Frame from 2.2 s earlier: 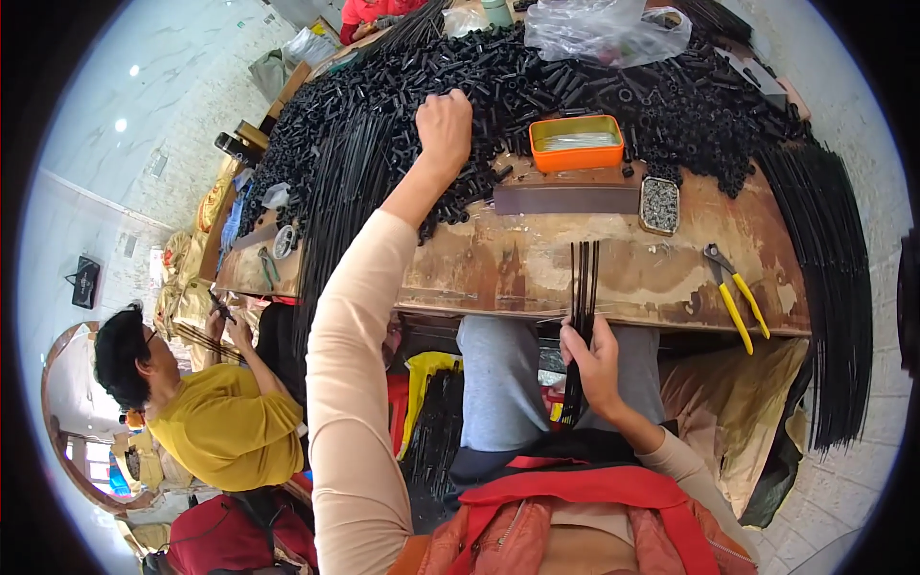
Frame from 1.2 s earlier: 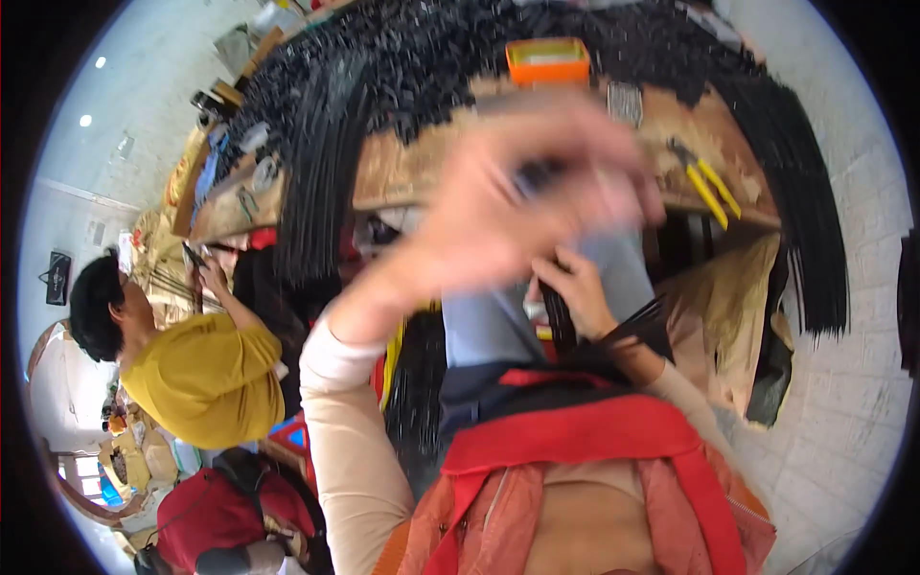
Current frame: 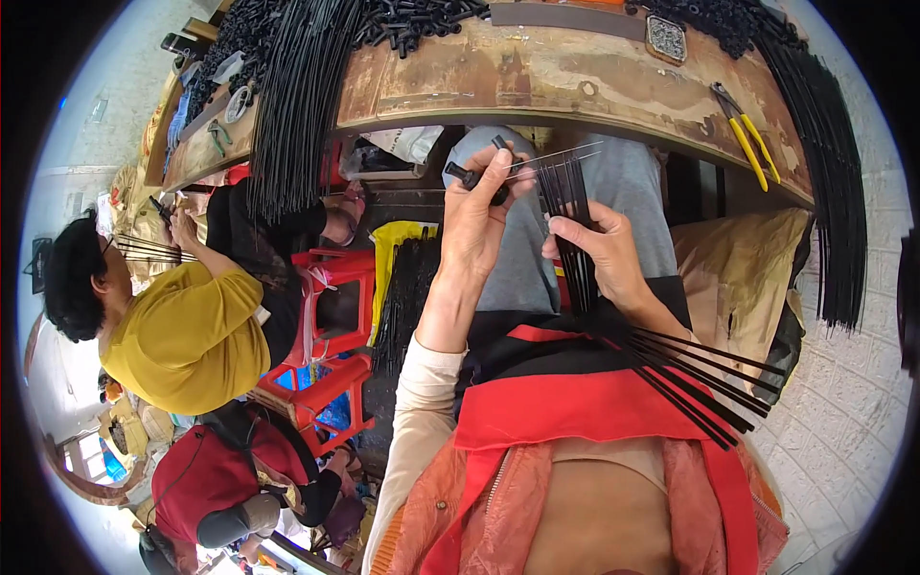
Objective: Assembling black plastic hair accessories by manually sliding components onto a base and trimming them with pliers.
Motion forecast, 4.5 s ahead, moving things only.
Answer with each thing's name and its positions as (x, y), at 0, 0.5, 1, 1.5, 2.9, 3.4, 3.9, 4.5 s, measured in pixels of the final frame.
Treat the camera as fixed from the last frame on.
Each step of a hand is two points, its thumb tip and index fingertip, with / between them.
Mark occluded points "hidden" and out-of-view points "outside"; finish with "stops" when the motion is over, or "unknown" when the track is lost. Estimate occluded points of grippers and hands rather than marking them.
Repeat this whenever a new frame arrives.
long black plastic sleeve: (466, 177) (472, 177) (469, 175) (470, 176) (466, 193) (479, 180) (499, 199) (486, 189)
short black plastic hub: (502, 147) (513, 148) (512, 149) (516, 149) (516, 155) (528, 150) (535, 172) (527, 155)
left hand: (498, 156)/(508, 150) (507, 158)/(518, 149) (509, 160)/(505, 136) (511, 158)/(516, 145) (523, 181)/(517, 155) (527, 170)/(527, 146) (528, 192)/(545, 182) (522, 180)/(539, 174)
right hand: (557, 222)/(552, 219) (560, 223)/(555, 220) (559, 224)/(555, 220) (560, 221)/(555, 218) (551, 224)/(547, 218) (561, 203)/(549, 202) (563, 226)/(553, 221) (557, 217)/(545, 212)

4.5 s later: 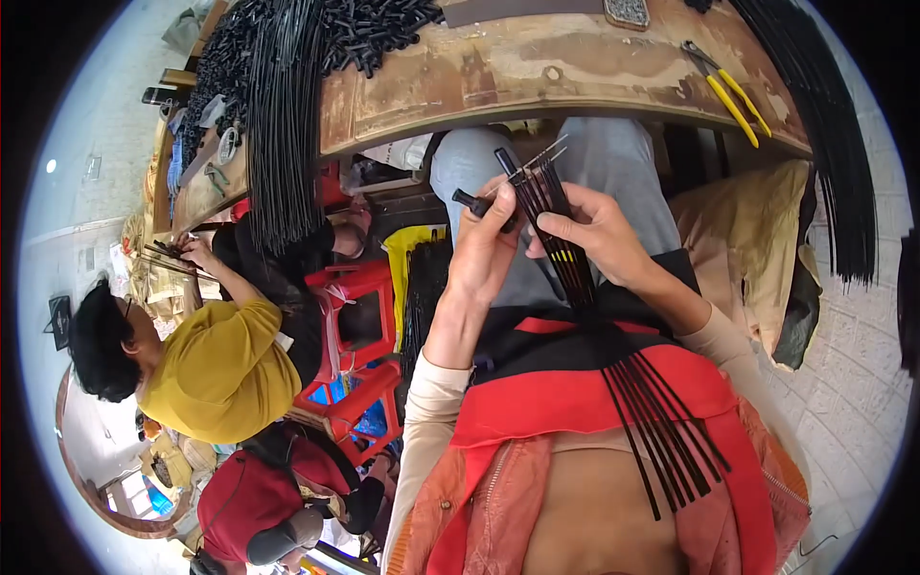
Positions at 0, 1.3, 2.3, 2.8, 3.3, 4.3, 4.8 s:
long black plastic sleeve: (473, 203) (492, 149) (485, 136) (493, 136) (489, 143) (491, 145) (481, 150)
left hand: (505, 190)/(523, 180) (517, 152)/(552, 150) (492, 152)/(496, 142) (498, 152)/(504, 140) (517, 199)/(469, 141) (513, 197)/(469, 142) (505, 198)/(464, 138)
right hand: (544, 220)/(534, 216) (547, 226)/(530, 213) (542, 223)/(520, 191) (547, 218)/(527, 195) (545, 216)/(524, 196) (545, 219)/(522, 197) (541, 222)/(524, 211)

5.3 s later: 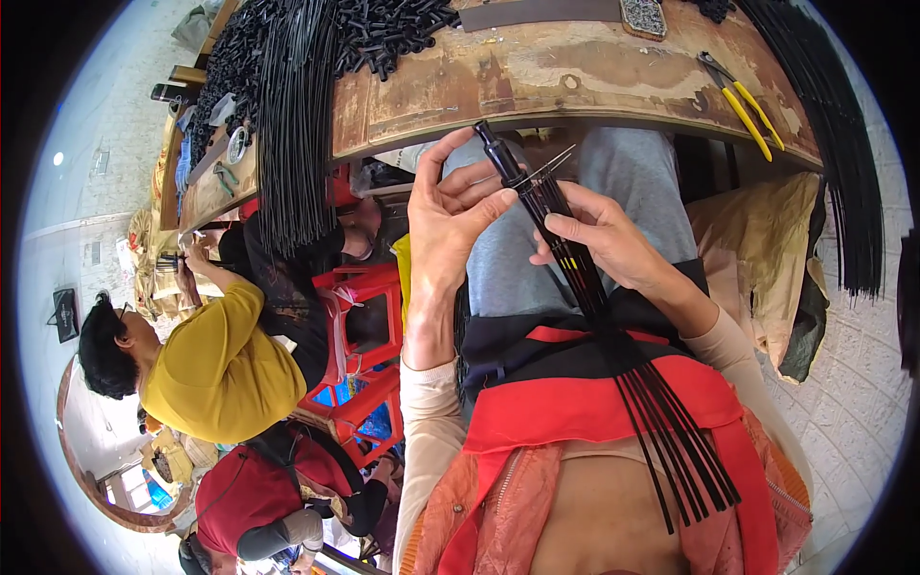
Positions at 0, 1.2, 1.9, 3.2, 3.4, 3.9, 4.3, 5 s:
bundle of black ribs with wires: (582, 279) (577, 265) (545, 233) (530, 215) (530, 215) (520, 217) (523, 219) (507, 245)
long black plastic sleeve: (492, 142) (492, 132) (469, 117) (459, 116) (459, 120) (454, 126) (454, 128) (423, 141)
short black plastic hub: (515, 177) (520, 175) (501, 161) (492, 156) (493, 160) (490, 166) (490, 168) (465, 185)
left hand: (514, 198)/(471, 136) (522, 202)/(508, 167) (493, 184)/(487, 154) (489, 179)/(479, 145) (496, 185)/(487, 148) (499, 187)/(484, 151) (494, 193)/(480, 156) (465, 196)/(461, 157)
right hand: (551, 219)/(530, 208) (550, 212)/(526, 195) (537, 199)/(528, 195) (527, 192)/(520, 192) (527, 198)/(522, 195) (522, 207)/(521, 200) (524, 203)/(515, 203) (513, 213)/(505, 209)

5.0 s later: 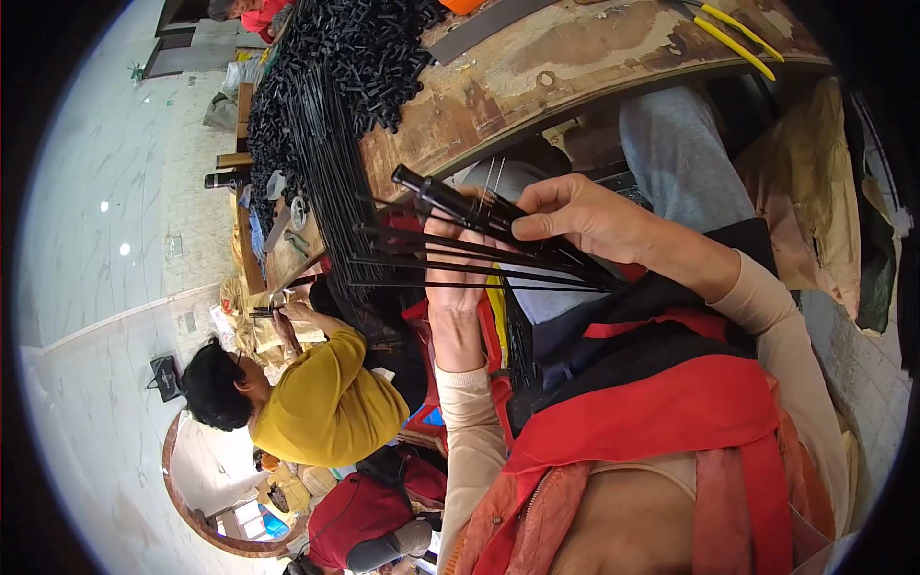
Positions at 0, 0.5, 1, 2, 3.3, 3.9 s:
bundle of black ribs with wires: (525, 256) (530, 248) (517, 233) (515, 223) (558, 240) (539, 226)
long black plastic sleeve: (423, 187) (424, 176) (438, 157) (439, 147) (459, 190) (494, 172)
short black plastic hub: (471, 213) (473, 201) (483, 185) (482, 175) hidden (529, 201)
yellow-handled pliers: (726, 30) (726, 30) (726, 30) (726, 30) (726, 30) (720, 70)
left hand: (475, 222)/(466, 187) (484, 211)/(488, 175) (512, 194)/(488, 183) (514, 182)/(506, 173) (537, 206)/(549, 196) (567, 212)/(567, 195)
right hand: (519, 226)/(513, 224) (520, 221)/(522, 214) (524, 217)/(520, 200) (534, 200)/(526, 192) (575, 219)/(557, 202) (697, 58)/(683, 73)

